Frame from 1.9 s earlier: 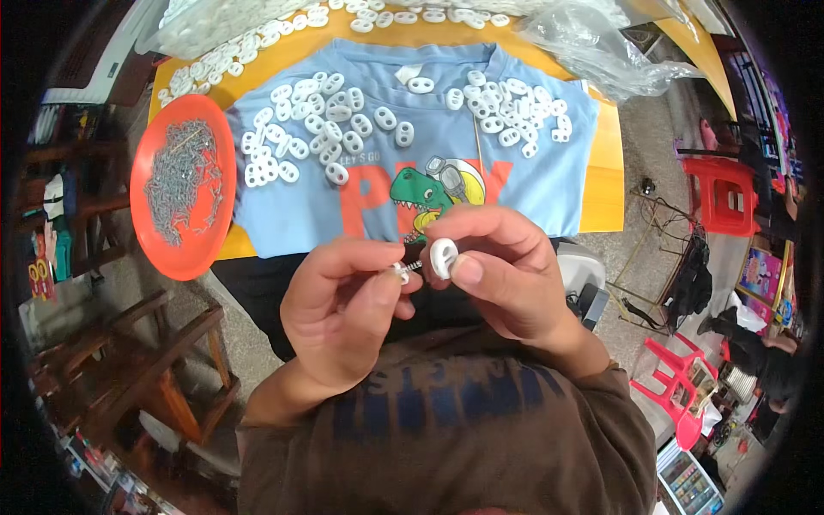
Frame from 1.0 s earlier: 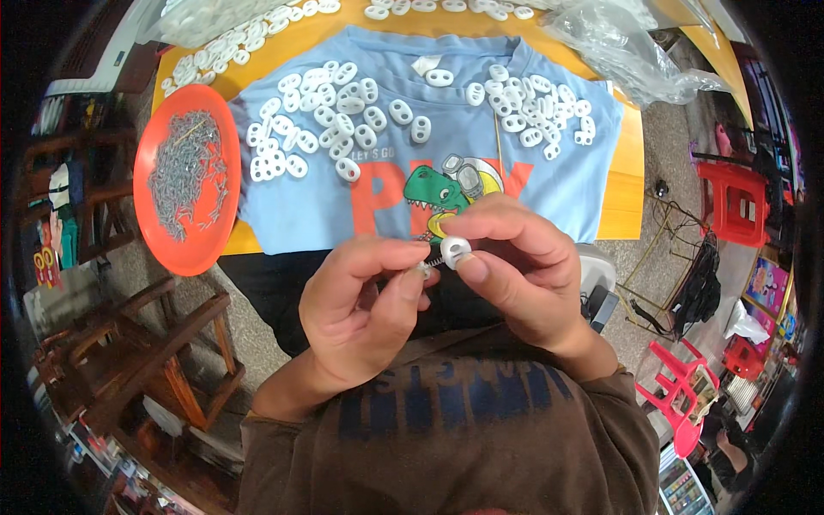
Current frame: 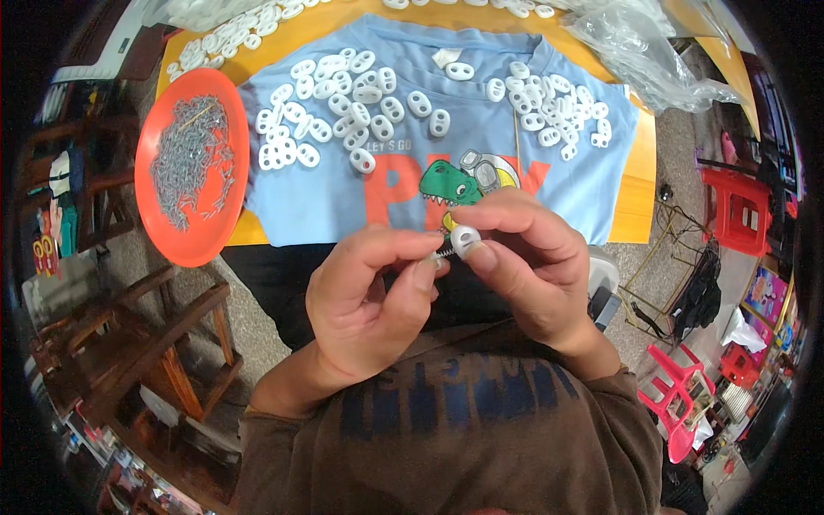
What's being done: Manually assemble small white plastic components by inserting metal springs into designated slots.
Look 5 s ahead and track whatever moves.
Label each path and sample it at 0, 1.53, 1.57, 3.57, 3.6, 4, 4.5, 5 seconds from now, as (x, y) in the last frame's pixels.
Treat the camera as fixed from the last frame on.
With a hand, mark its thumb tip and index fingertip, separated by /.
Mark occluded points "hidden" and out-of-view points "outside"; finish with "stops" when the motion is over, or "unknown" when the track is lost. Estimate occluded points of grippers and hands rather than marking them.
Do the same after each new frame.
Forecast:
white oval cord-lock housing: (465, 241) (454, 248) (453, 248) (459, 264) (458, 261) (452, 260) (310, 285) hidden
small white cord-lock plunger: (435, 260) (440, 263) (440, 263) (455, 270) (455, 269) (450, 271) (309, 289) hidden
left hand: (427, 264)/(430, 239) (427, 274)/(427, 216) (426, 273)/(426, 214) (441, 283)/(435, 258) (441, 283)/(435, 256) (429, 290)/(420, 242) (312, 299)/(291, 283) (238, 309)/(227, 304)
right hand: (472, 254)/(457, 216) (461, 268)/(450, 224) (460, 272)/(448, 222) (465, 288)/(442, 242) (464, 287)/(440, 240) (447, 295)/(433, 224) (508, 232)/(507, 192) (480, 240)/(456, 219)

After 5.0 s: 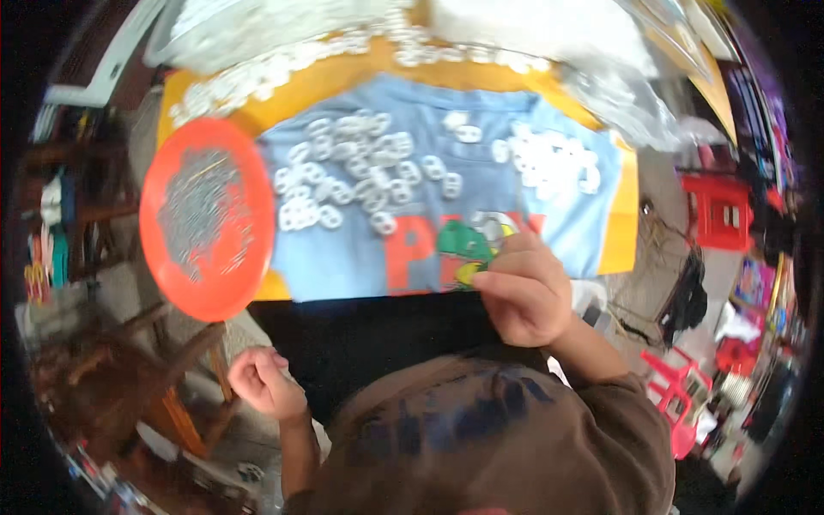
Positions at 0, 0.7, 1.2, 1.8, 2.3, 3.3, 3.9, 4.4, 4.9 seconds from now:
small white cord-lock plunger: (565, 204) (565, 204) (551, 229) (531, 263) hidden hidden (330, 318) (287, 296) (251, 288)
small metal spring: hidden hidden hidden hidden hidden hidden (230, 270) (251, 311) (227, 297)
left hand: (260, 355)/(249, 350) (542, 220)/(560, 204) (540, 219)/(548, 212) (514, 281)/(522, 272) (421, 287)/(424, 265) (422, 301)/(426, 277) (315, 321)/(291, 314) (279, 315)/(257, 301) (239, 299)/(226, 297)
right hand: (493, 289)/(477, 277) (533, 294)/(540, 272) (541, 285)/(547, 269) (535, 272)/(539, 255) (474, 269)/(469, 256) (264, 211)/(267, 201) (234, 261)/(232, 230) (263, 307)/(254, 267) (228, 295)/(217, 266)

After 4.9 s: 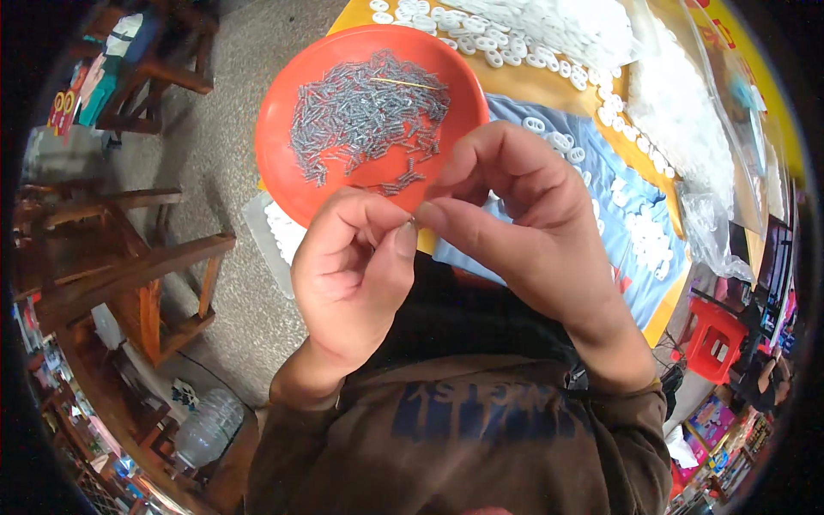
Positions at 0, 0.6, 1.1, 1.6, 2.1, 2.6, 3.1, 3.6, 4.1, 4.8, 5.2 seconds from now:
small white cord-lock plunger: (408, 223) hidden hidden hidden hidden hidden (393, 218) (473, 261) (542, 301) (549, 305) (555, 306)
small metal spring: (413, 220) (376, 181) (375, 179) hidden hidden hidden hidden hidden hidden hidden hidden
left hand: (407, 228)/(400, 219) (366, 201)/(370, 193) (367, 188)/(366, 177) (356, 176)/(353, 166) (317, 187)/(310, 162) (318, 184)/(309, 162) (386, 221)/(381, 190) (485, 276)/(492, 269) (538, 300)/(549, 282) (542, 309)/(547, 286) (548, 308)/(553, 288)
right hand: (434, 220)/(446, 183) (386, 196)/(398, 150) (386, 162)/(385, 146) (410, 145)/(414, 136) (423, 166)/(418, 153) (423, 184)/(424, 173) (432, 211)/(427, 181) (534, 298)/(538, 259) (582, 312)/(569, 308) (579, 316)/(574, 313) (563, 321)/(563, 315)

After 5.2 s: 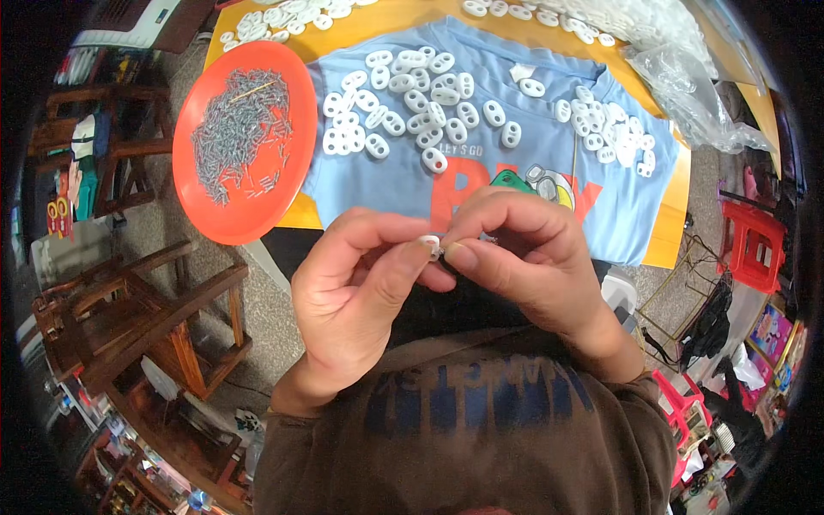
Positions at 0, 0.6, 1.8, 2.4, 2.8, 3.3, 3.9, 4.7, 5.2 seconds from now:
small white cord-lock plunger: (430, 246) (429, 245) (440, 236) (425, 234) (427, 215) (427, 209) (427, 221) (537, 271) (538, 250)
small metal spring: (442, 251) (440, 245) hidden hidden (438, 219) hidden hidden (549, 276) (552, 252)
white oval cord-lock housing: hidden hidden hidden hidden hidden hidden (557, 191) (593, 255) (574, 243)
left hand: (418, 251)/(420, 224) (416, 253)/(417, 226) (426, 246)/(428, 222) (413, 238)/(416, 221) (411, 208)/(413, 196) (420, 200)/(419, 194) (424, 211)/(420, 203) (524, 263)/(525, 239) (525, 248)/(526, 226)
right hand: (459, 262)/(457, 254) (460, 253)/(458, 246) (468, 250)/(467, 243) (472, 249)/(474, 243) (628, 175)/(644, 165) (608, 178)/(616, 160) (569, 228)/(560, 203) (604, 270)/(584, 232) (586, 248)/(559, 214)

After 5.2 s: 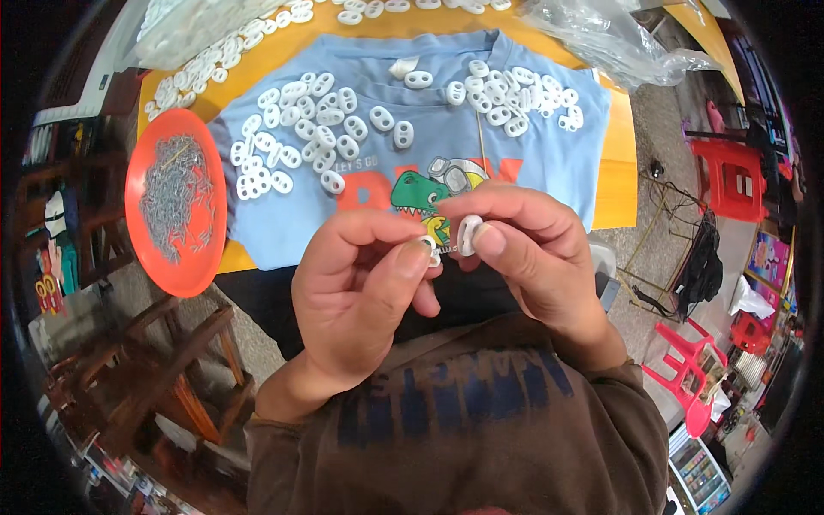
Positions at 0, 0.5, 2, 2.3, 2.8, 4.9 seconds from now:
small white cord-lock plunger: (430, 251) (425, 248) (433, 258) (442, 262) (442, 271) (398, 266)
white oval cord-lock housing: (469, 234) (454, 236) (444, 239) (449, 242) (445, 255) (399, 257)
left hand: (413, 253)/(411, 229) (416, 252)/(408, 224) (418, 263)/(418, 210) (424, 272)/(419, 213) (428, 293)/(415, 242) (391, 283)/(373, 247)
right hand: (483, 237)/(446, 208) (462, 242)/(437, 208) (442, 274)/(431, 209) (447, 281)/(431, 215) (465, 283)/(428, 232) (411, 283)/(376, 228)

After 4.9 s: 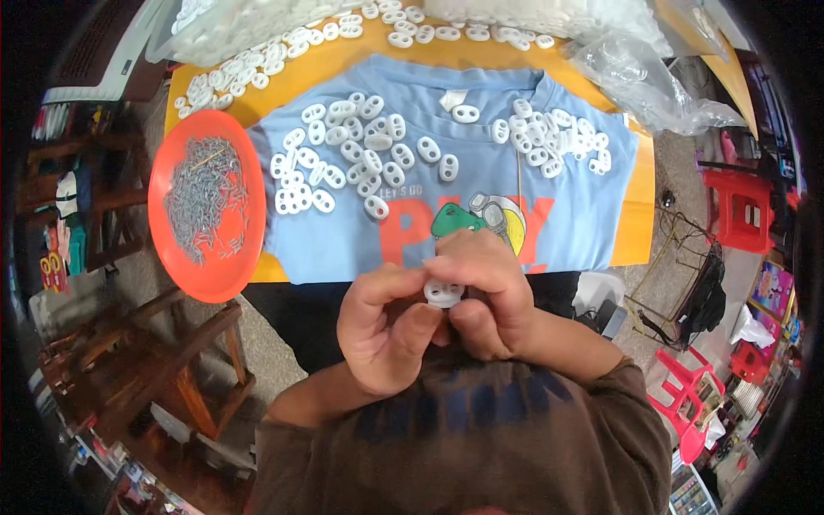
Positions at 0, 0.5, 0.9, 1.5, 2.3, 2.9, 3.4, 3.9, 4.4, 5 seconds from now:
small white cord-lock plunger: (442, 299) (339, 308) hidden hidden hidden hidden hidden hidden hidden hidden
white oval cord-lock housing: (443, 291) (341, 306) hidden hidden hidden hidden hidden hidden hidden hidden
small white cord-lock plunger: hidden hidden hidden hidden hidden hidden (506, 262) (407, 267) hidden hidden
left hand: (430, 312)/(417, 279) (326, 315)/(323, 305) (264, 332)/(254, 324) (504, 223)/(525, 197) (511, 174)/(529, 151) (546, 193)/(560, 181) (490, 265)/(485, 253) (403, 272)/(393, 255) (397, 300)/(393, 282) (399, 299)/(392, 279)
right hand: (453, 316)/(427, 266) (441, 286)/(417, 280) (461, 290)/(438, 280) (570, 246)/(574, 224) (551, 244)/(562, 225) (567, 240)/(583, 211) (514, 269)/(506, 254) (471, 247)/(464, 236) (242, 205)/(239, 202) (244, 200)/(251, 193)

